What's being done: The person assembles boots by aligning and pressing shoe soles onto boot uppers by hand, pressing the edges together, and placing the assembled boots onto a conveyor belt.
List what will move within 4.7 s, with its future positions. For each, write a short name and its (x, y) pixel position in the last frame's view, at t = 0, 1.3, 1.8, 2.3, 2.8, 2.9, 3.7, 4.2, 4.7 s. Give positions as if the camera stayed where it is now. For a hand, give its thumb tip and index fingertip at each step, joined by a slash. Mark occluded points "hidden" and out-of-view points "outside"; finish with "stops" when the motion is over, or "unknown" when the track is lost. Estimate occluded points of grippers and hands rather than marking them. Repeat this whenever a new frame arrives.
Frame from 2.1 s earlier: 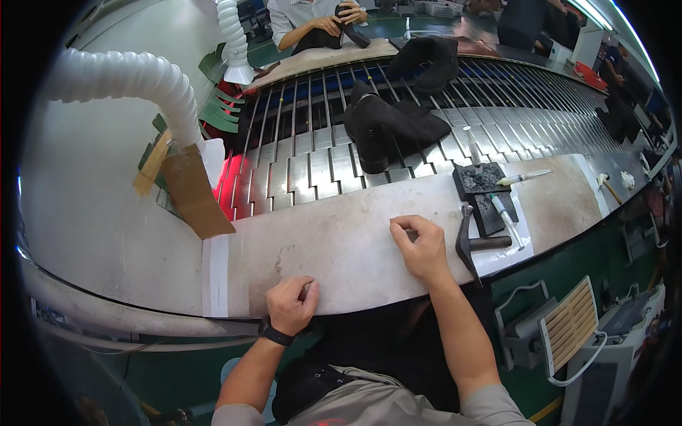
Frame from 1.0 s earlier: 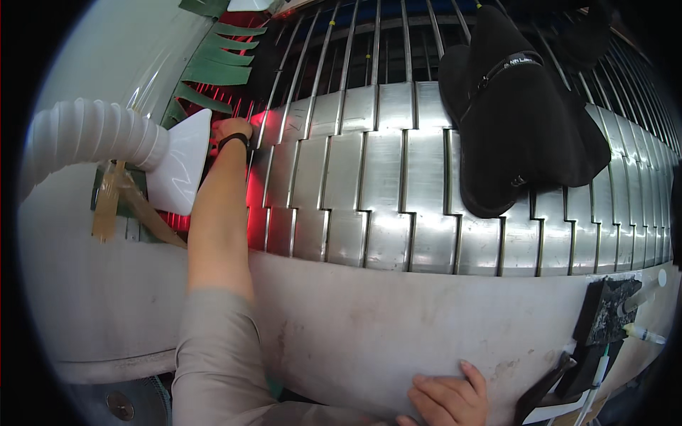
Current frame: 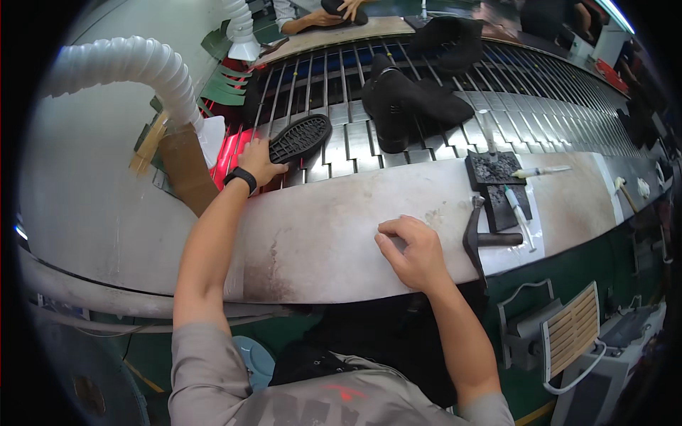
black rubber shoe sole: (296, 140) (319, 289) (312, 240) (355, 241) (347, 237) stops
tall black suede boot upper: hidden hidden hidden (264, 101) (264, 83) (275, 79) (277, 62) (174, 122) (433, 380)
metal cobbler's hammer: (477, 239) (477, 239) (492, 233) (462, 214) (456, 223) (462, 231) (451, 223) (458, 224) (458, 224)
left hand: (282, 166)/(267, 137) (268, 336)/(305, 305) (222, 140)/(275, 135) (336, 189)/(335, 184) (288, 95)/(273, 101) (276, 90)/(263, 98) (270, 86)/(243, 72) (115, 218)/(115, 184) (401, 375)/(408, 331)
right hand: (381, 236)/(385, 230) (332, 309)/(329, 289) (479, 237)/(495, 216) (452, 215)/(460, 195) (456, 249)/(462, 222) (456, 258)/(467, 227) (436, 248)/(450, 225) (440, 341)/(440, 337) (418, 328)/(399, 312)

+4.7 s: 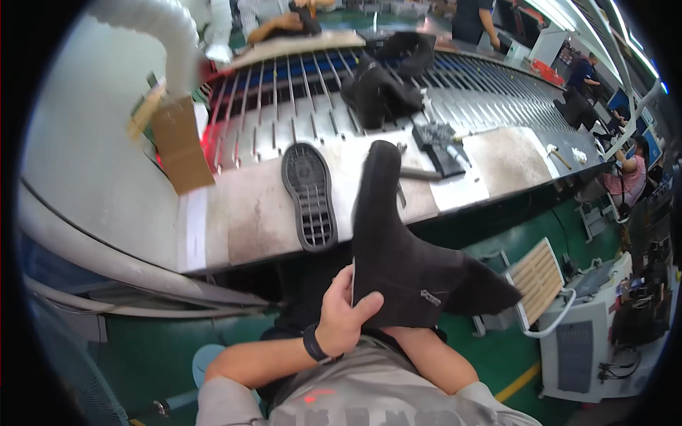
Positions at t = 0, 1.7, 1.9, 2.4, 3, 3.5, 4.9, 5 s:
black rubber shoe sole: (310, 196) (321, 272) (325, 270) (317, 257) (305, 238) (315, 233) (334, 215) (336, 216)
tall black suede boot upper: (410, 266) (392, 270) (392, 270) (386, 269) (389, 294) (313, 239) (318, 231) (314, 229)
left hand: (378, 294)/(373, 261) (314, 220)/(326, 209) (314, 212)/(337, 207) (289, 194)/(321, 194) (270, 246)/(308, 182) (310, 297)/(336, 190) (325, 225)/(330, 199) (328, 224)/(334, 201)
right hand: (382, 272)/(361, 265) (395, 263)/(365, 267) (395, 262)/(367, 263) (400, 262)/(369, 262) (391, 292)/(365, 298) (370, 287)/(362, 282) (348, 289)/(352, 274) (351, 285)/(353, 276)

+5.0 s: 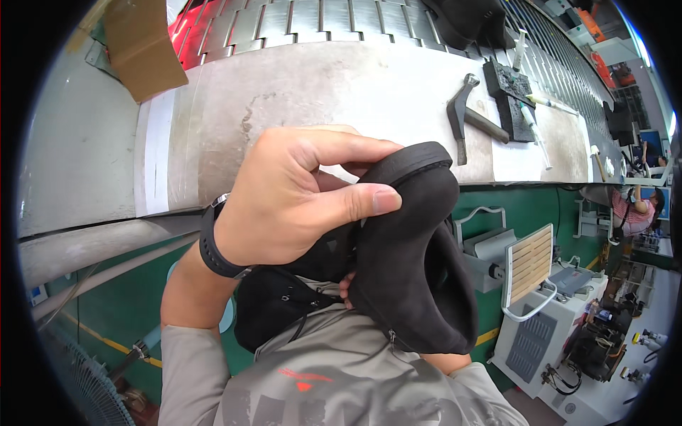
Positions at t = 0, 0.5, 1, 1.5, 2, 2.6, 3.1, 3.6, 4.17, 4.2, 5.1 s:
black rubber shoe sole: (389, 168) (386, 159) (418, 156) (441, 172) (434, 196) (478, 143) (439, 71) (500, 34) (494, 42) (493, 41) (423, 43)
tall black suede boot upper: (403, 266) (399, 262) (397, 266) (455, 258) (446, 274) (435, 278) (370, 102) (428, 71) (426, 54) (424, 53) (354, 92)
left hand: (390, 198)/(401, 152) (391, 175)/(385, 149) (393, 136)/(336, 153) (436, 204)/(441, 149) (436, 232)/(436, 182) (463, 232)/(457, 96) (419, 137)/outside (425, 107)/outside (420, 103)/outside (421, 103)/outside (389, 63)/outside
right hand: (375, 251)/(373, 229) (364, 253)/(362, 234) (369, 262)/(361, 252) (398, 267)/(378, 280) (394, 276)/(373, 288) (407, 266)/(399, 245) (382, 149)/(417, 122) (495, 8)/outside outside outside (401, 35)/(430, 46)

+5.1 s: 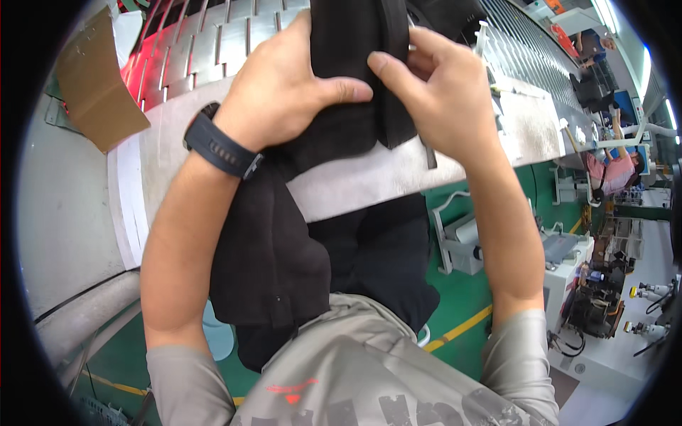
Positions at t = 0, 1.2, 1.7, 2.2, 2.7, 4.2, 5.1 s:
black rubber shoe sole: (395, 64) (409, 58) (420, 57) (444, 60) (459, 69) (373, 93) (344, 108)
tall black suede boot upper: (330, 122) (354, 84) (362, 85) (376, 83) (384, 95) (273, 141) (255, 134)
left hand: (363, 89)/(338, 19) (367, 111)/(314, 19) (370, 117)/(317, 18) (372, 131)/(325, 18) (375, 142)/(333, 26) (309, 55)/(268, 1) (252, 44)/(222, 40)
right hand: (374, 60)/(402, 65) (397, 11)/(439, 34) outside/(446, 25) outside/(422, 11) outside/(444, 18) (388, 121)/(360, 120) (345, 194)/(345, 113)

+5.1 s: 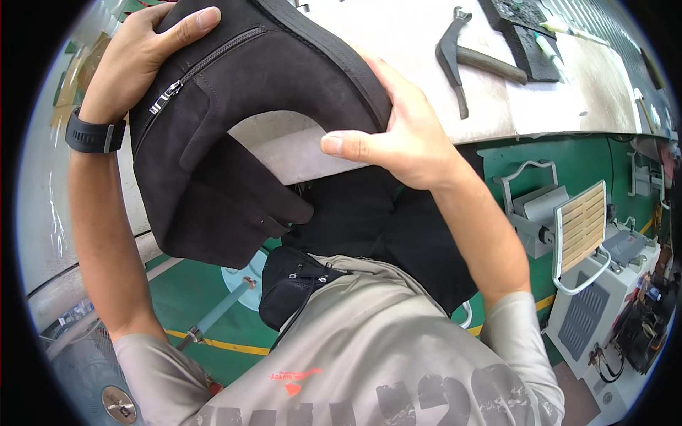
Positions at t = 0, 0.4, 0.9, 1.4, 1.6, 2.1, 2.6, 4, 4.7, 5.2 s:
black rubber shoe sole: (328, 45) (325, 48) (316, 49) (352, 24) (353, 21) (325, 11) outside (534, 187) (489, 190) (394, 81)
tall black suede boot upper: (229, 91) (232, 91) (234, 90) (244, 94) (236, 91) (226, 96) (229, 87) (336, 239) (307, 235) (299, 124)
left hand: (208, 15)/(202, 17) (209, 11)/(206, 12) (200, 22)/(201, 29) (247, 26)/outside (234, 32)/outside (247, 36)/outside (262, 47)/outside (389, 321)/(363, 270) (363, 359)/(392, 331) (337, 202)/(339, 157)

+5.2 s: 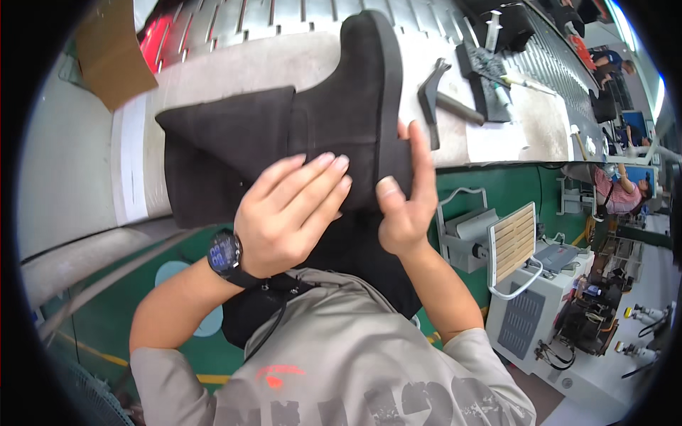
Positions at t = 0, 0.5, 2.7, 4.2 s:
black rubber shoe sole: (392, 112) (396, 121) (399, 132) (319, 139)
tall black suede boot upper: (304, 133) (303, 149) (288, 140) (240, 102)
left hand: (323, 208)/(341, 166) (344, 199)/(341, 94) (402, 146)/(356, 62) (262, 172)/(218, 97)
right hand: (385, 176)/(409, 121) (411, 155)/(409, 130) (367, 27)/(372, 12) (390, 40)/(369, 81)

